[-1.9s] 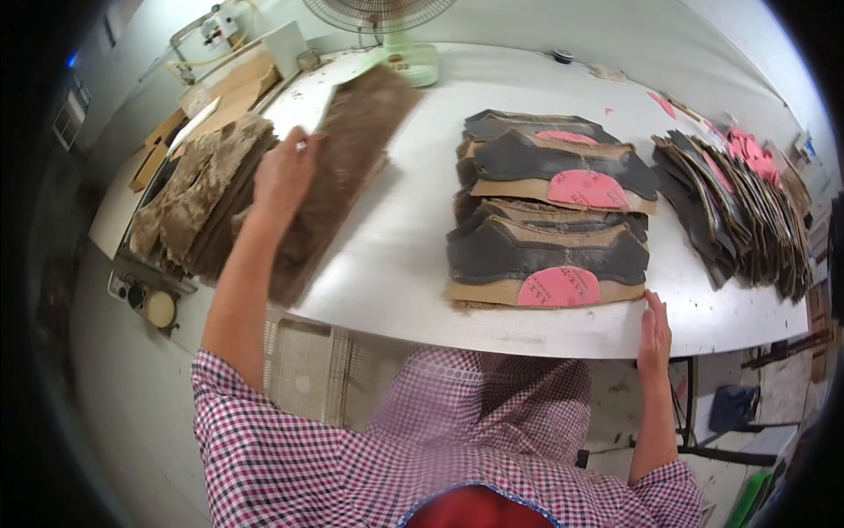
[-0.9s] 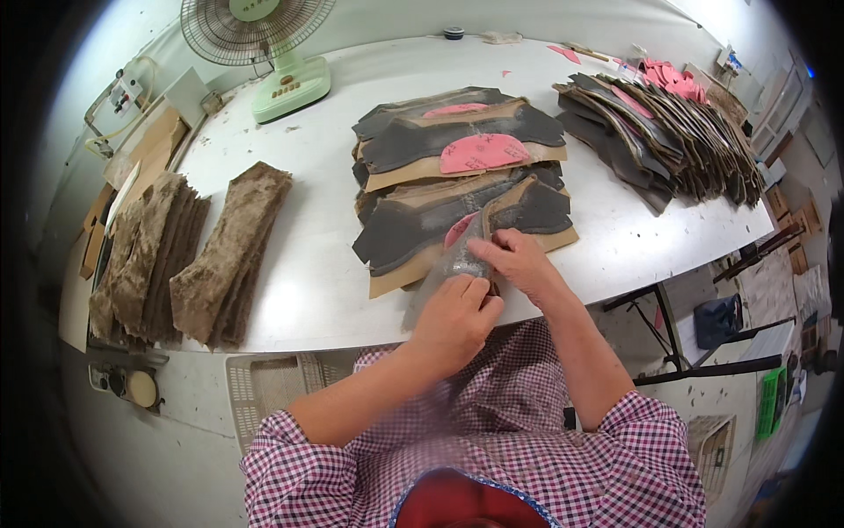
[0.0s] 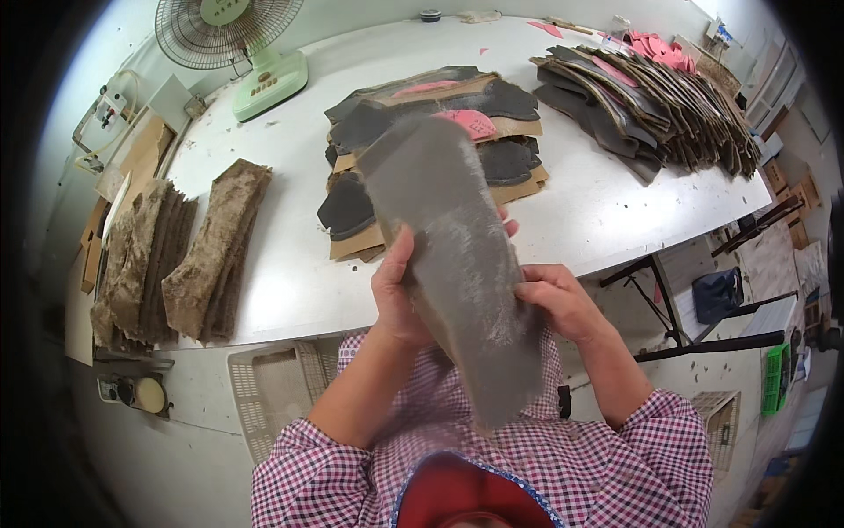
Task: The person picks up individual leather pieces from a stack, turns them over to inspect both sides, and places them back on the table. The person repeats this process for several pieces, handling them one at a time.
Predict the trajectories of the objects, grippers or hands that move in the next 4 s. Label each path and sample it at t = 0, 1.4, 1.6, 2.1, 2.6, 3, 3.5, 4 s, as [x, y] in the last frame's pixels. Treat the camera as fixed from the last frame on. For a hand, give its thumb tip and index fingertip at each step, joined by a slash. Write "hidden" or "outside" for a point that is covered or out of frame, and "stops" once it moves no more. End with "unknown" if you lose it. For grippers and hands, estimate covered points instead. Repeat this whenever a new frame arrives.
fur-lined leather boot upper with pink patch: [455, 261] [451, 291] [450, 291] [456, 299] [464, 313] [464, 324] [461, 337] [452, 332]
left hand: [406, 224]/[473, 202] [427, 328]/[457, 292] [435, 334]/[459, 294] [445, 345]/[469, 310] [366, 329]/[410, 259] [389, 267]/[426, 241] [382, 312]/[418, 271] [370, 294]/[403, 256]
right hand: [527, 287]/[509, 271] [533, 260]/[537, 244] [517, 302]/[523, 283] [524, 316]/[526, 302] [536, 323]/[543, 316] [528, 312]/[524, 301] [532, 235]/[510, 224] [529, 288]/[536, 264]

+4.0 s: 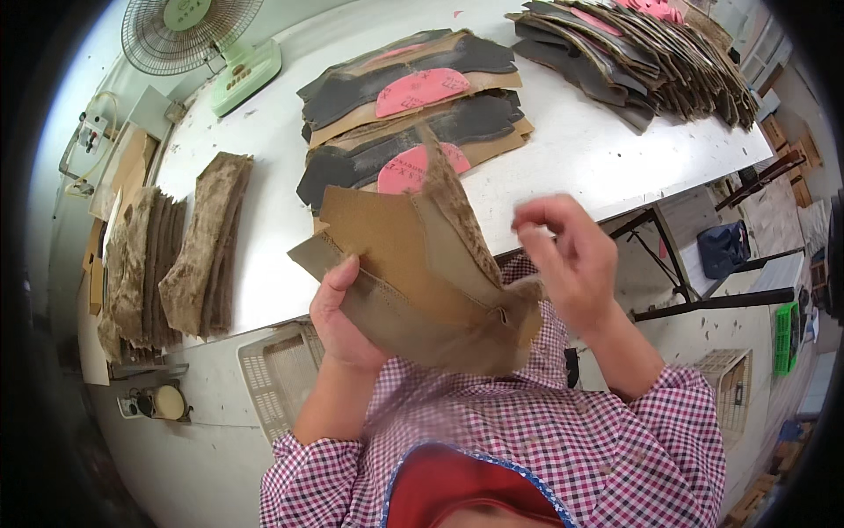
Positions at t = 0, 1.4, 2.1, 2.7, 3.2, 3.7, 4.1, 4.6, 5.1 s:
fur-lined leather boot upper with pink patch: [442, 297] [443, 304] [456, 283] [472, 239] [473, 252] [407, 236] [405, 243] [374, 232] [376, 233]
left hand: [346, 264]/[381, 222] [391, 293]/[426, 258] [400, 243]/[437, 227] [439, 288]/[445, 264] [482, 355]/[490, 302] [424, 351]/[433, 285] [428, 334]/[434, 279] [412, 322]/[415, 268] [424, 312]/[421, 264]
right hand: [513, 242]/[520, 216] [484, 292]/[498, 278] [496, 221]/[506, 242] [528, 151]/[520, 176] [535, 127]/[489, 137] [526, 216]/[498, 215] [480, 226]/[471, 231] [490, 295]/[501, 267] [491, 321]/[498, 302]

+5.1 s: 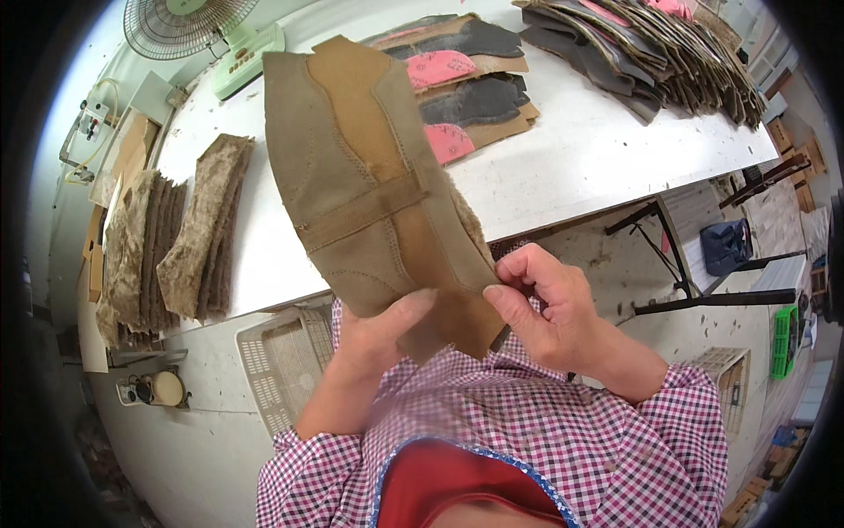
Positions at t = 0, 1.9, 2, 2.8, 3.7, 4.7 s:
fur-lined leather boot upper with pink patch: [377, 209] [477, 230] [478, 228] [447, 223] [446, 232] [447, 231]
left hand: [425, 292]/[423, 242] [496, 332]/[489, 297] [493, 331]/[485, 295] [450, 277]/[434, 254] [349, 223]/[340, 226] [348, 235]/[343, 228]
right hand: [493, 303]/[501, 284] [566, 146]/[562, 135] [569, 143]/[564, 134] [469, 201]/[465, 183] [453, 246]/[439, 210] [412, 275]/[404, 217]

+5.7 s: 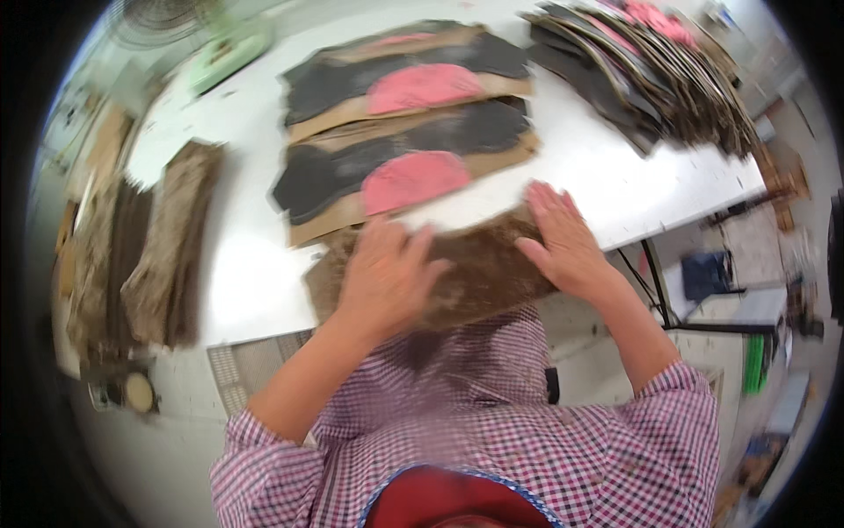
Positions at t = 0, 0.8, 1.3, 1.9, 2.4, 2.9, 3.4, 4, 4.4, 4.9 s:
fur-lined leather boot upper with pink patch: [448, 273] [180, 224] [174, 233] stops
fur-lined leather boot upper with pink patch: [409, 75] [409, 75] [414, 78] [479, 190] [397, 193] [451, 240] [422, 264] [408, 281] [395, 272] [401, 278]
left hand: [439, 267]/[425, 234] [165, 215]/[157, 209] [328, 82]/[328, 81] [362, 229]/[388, 206] [385, 242]/[415, 224] [408, 290]/[417, 250] [349, 304]/[386, 270] [365, 327]/[410, 283] [379, 343]/[421, 293] [386, 342]/[420, 290]
right hand: [524, 241]/[536, 189] [538, 207]/[533, 185] [435, 72]/[425, 82] [511, 230]/[491, 199] [420, 306]/[445, 231] [470, 285]/[463, 240] [521, 237]/[513, 216] [503, 231]/[509, 202] [477, 305]/[482, 283] [479, 311]/[481, 296]

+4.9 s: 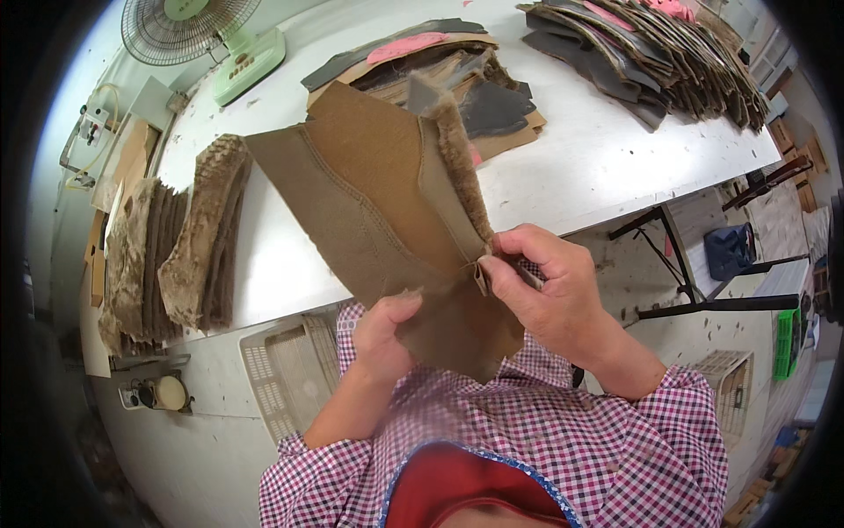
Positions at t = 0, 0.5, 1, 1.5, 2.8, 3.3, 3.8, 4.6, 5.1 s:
fur-lined leather boot upper with pink patch: [422, 248] [431, 242] [421, 251] [414, 292] [401, 297] [405, 302] [415, 305] [439, 314] [459, 209]
left hand: [407, 299]/[439, 254] [412, 294]/[418, 253] [405, 327]/[412, 267] [334, 271]/[371, 228] [329, 287]/[362, 235] [345, 298]/[374, 245] [377, 302]/[403, 253] [404, 306]/[432, 267] [460, 351]/[476, 300]
right hand: [492, 265]/[493, 252] [500, 234]/[495, 237] [498, 246]/[498, 238] [492, 274]/[480, 237] [452, 298]/[466, 262] [467, 318]/[480, 300] [468, 300]/[480, 285] [470, 292]/[478, 281] [538, 123]/[532, 139]

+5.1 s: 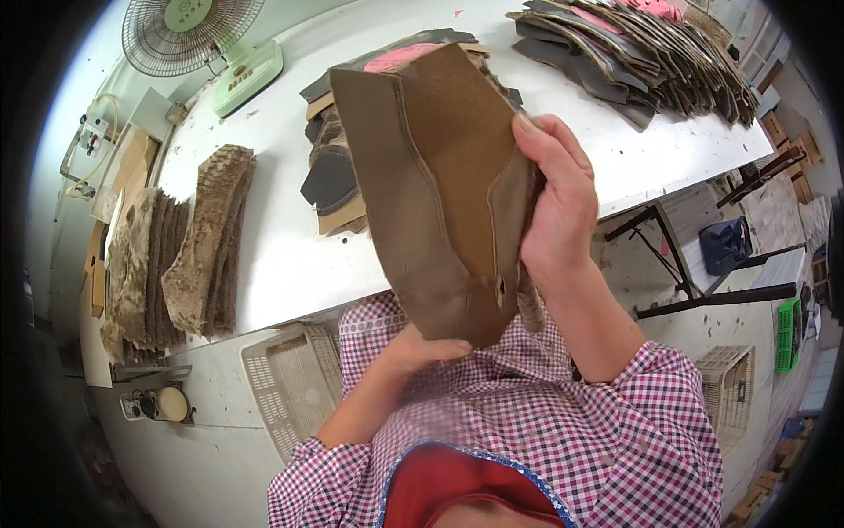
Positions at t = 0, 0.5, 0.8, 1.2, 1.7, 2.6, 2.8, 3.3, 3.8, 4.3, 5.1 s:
fur-lined leather boot upper with pink patch: [455, 211] [422, 243] [391, 241] [396, 254] [361, 239] [360, 240] [374, 239] [386, 228] [406, 234] [429, 235] [463, 225]
left hand: [460, 350]/[474, 301] [450, 348]/[460, 300] [418, 352]/[424, 293] [432, 355]/[442, 290] [411, 317]/[411, 268] [415, 316]/[406, 271] [422, 304]/[414, 266] [441, 311]/[425, 275] [468, 322]/[452, 286] [498, 326]/[484, 290] [500, 331]/[492, 297]
right hand: [524, 127]/[519, 142] [512, 186]/[467, 211] [507, 224]/[480, 232] [442, 259]/[434, 244] [497, 259]/[499, 226] [471, 313]/[482, 296] [474, 317]/[483, 303] [474, 304]/[483, 289] [482, 288]/[484, 278] [502, 274]/[501, 263] [534, 163]/[529, 159]

